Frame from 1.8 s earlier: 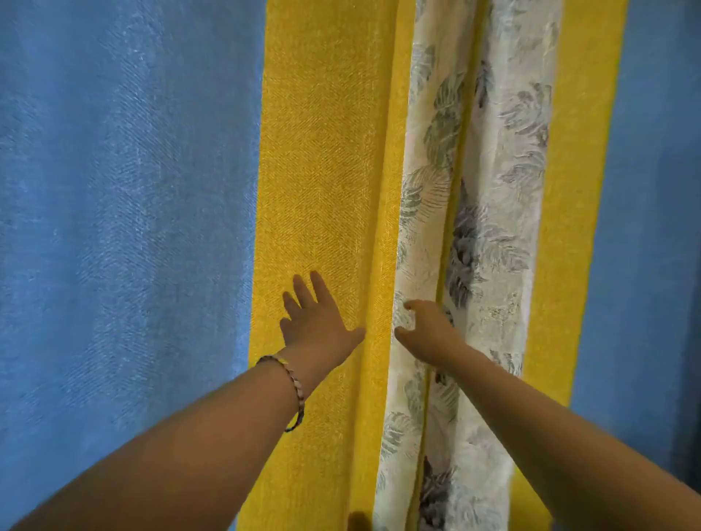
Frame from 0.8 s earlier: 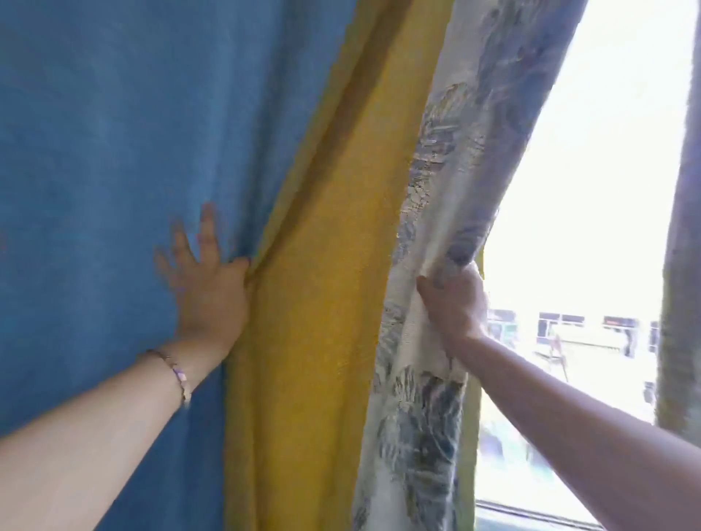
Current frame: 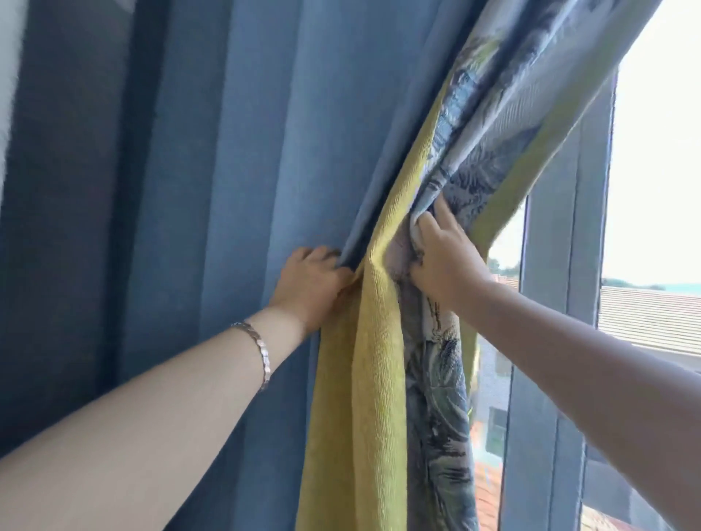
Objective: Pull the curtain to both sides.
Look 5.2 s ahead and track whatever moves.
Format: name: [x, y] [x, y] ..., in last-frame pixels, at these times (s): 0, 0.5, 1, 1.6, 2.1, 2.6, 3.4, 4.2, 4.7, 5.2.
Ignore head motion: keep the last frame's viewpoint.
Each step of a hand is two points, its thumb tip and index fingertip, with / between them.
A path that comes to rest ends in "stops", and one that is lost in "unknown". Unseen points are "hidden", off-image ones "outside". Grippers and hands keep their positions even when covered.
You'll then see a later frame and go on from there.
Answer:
blue, yellow and leaf-print curtain: [356, 274] [213, 263] [175, 251] [192, 293] [256, 313] [256, 316] [192, 265] [142, 234] [129, 245] [141, 267]
left hand: [343, 280]/[343, 278] [162, 253]/[174, 252] [125, 252]/[132, 253] [137, 295]/[135, 308] [195, 333]/[177, 343] [273, 289]/[259, 293] [166, 248]/[159, 268] [107, 226]/[109, 220] [98, 238]/[101, 231] [115, 266]/[117, 259]
right hand: [422, 261]/[422, 244] [251, 245]/[236, 221] [201, 245]/[191, 231] [242, 298]/[227, 292] [344, 356]/[340, 332] [262, 353]/[257, 323] [212, 287]/[217, 246] [147, 240]/[154, 218] [140, 248]/[142, 230] [152, 283]/[155, 262]

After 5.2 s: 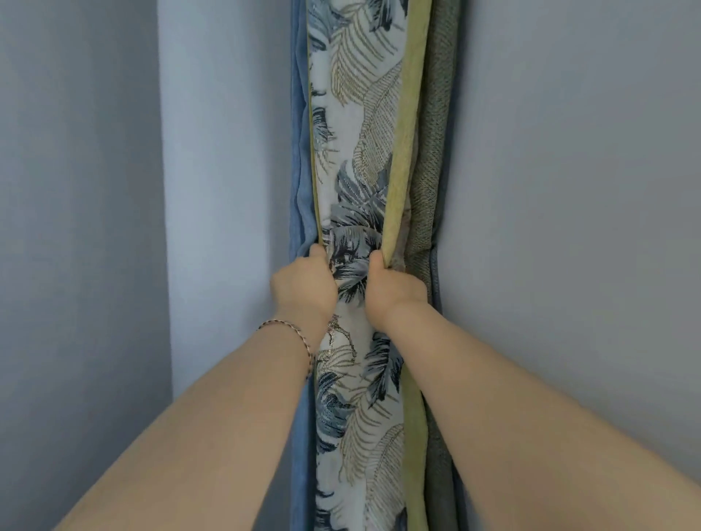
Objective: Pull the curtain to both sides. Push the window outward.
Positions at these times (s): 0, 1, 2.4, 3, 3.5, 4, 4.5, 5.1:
blue, yellow and leaf-print curtain: [361, 268] [514, 276] hidden hidden hidden hidden hidden hidden
left hand: [310, 268]/[314, 256] [418, 327]/[383, 367] unknown
right hand: [372, 296]/[374, 253] [678, 355]/[582, 244] unknown

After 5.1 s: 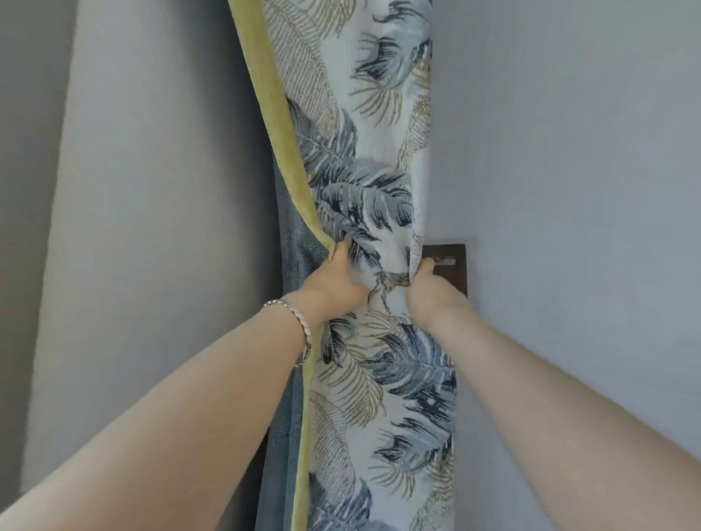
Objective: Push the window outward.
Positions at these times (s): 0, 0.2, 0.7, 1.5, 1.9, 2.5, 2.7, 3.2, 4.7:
blue, yellow and leaf-print curtain: [361, 274] [363, 284] [328, 303] [30, 243] [294, 245] [340, 240] [348, 243] [362, 255] [323, 365]
left hand: [356, 287]/[349, 231] [364, 314]/[351, 264] [296, 358]/[297, 305] [171, 82]/outside [382, 164]/[307, 90] [353, 185]/[334, 152] [360, 199]/[347, 172] [369, 223]/[362, 202] outside
right hand: [425, 291]/[429, 263] [410, 313]/[406, 296] [359, 347]/[365, 336] [135, 225]/[210, 245] [325, 238]/[359, 286] [355, 221]/[360, 237] [360, 231]/[367, 241] [370, 249]/[377, 256] [331, 525]/outside

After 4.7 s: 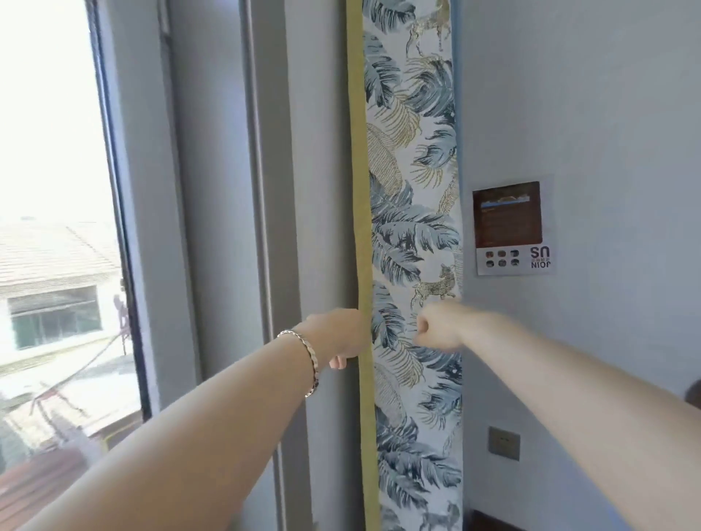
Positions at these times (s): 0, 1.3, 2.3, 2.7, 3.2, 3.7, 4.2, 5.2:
white-framed window sash: [66, 241] outside outside hidden outside [242, 396] [315, 387] hidden

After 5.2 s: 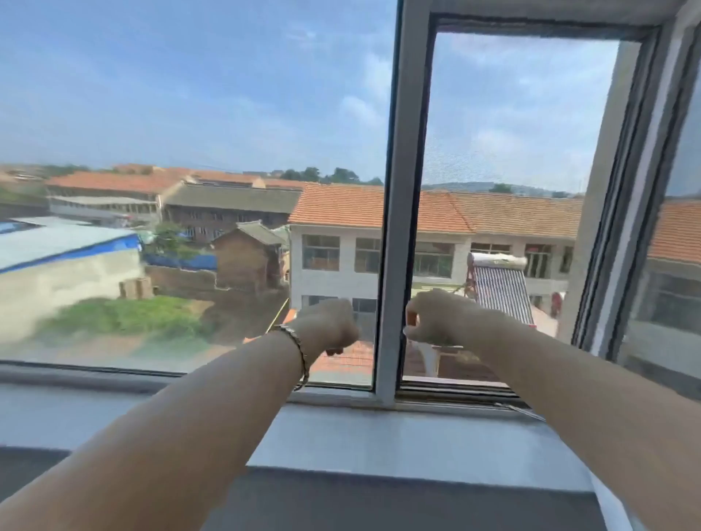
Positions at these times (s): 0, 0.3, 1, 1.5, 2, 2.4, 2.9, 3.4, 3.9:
left hand: [351, 325]/[346, 342] [108, 326]/[97, 344] outside outside outside outside outside outside outside
right hand: [406, 330]/[416, 337] [171, 331]/[187, 336] outside outside outside outside outside outside outside

